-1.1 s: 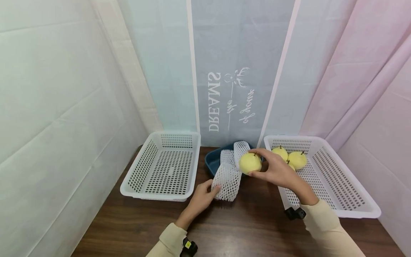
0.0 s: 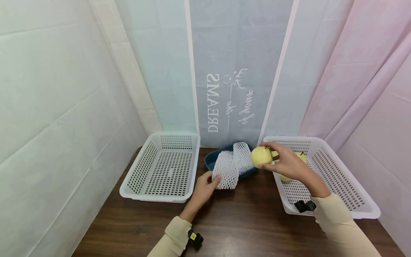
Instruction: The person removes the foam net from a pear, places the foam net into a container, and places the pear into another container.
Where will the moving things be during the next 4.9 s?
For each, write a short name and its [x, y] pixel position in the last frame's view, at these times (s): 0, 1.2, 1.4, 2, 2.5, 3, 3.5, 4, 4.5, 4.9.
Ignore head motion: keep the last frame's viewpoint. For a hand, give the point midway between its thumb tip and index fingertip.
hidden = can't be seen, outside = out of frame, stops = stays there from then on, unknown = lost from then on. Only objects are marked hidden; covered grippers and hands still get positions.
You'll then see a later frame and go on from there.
yellow pear: [261, 157] [276, 155] [278, 155] [285, 154] [291, 154] [296, 155] [302, 157] [305, 160] [304, 162] [303, 166]
white foam net: [225, 173] [229, 164] [230, 163] [232, 160] [231, 158] [230, 157] stops
left hand: [224, 177] [227, 170] [228, 169] [229, 166] [229, 164] [228, 163] [228, 161] [227, 158] [230, 166] [233, 166]
right hand: [263, 157] [279, 154] [281, 154] [289, 152] [295, 152] [301, 153] [306, 154] [309, 159] [309, 160] [308, 164]

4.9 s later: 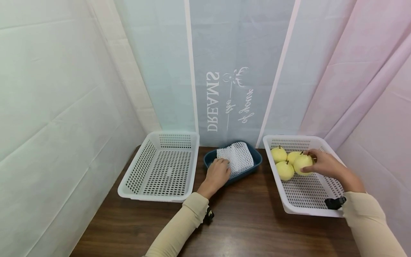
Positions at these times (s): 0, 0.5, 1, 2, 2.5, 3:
yellow pear: [303, 165] [304, 170] [304, 174] stops
right hand: [308, 163] [310, 169] [310, 174] [309, 174] [308, 174] [307, 168]

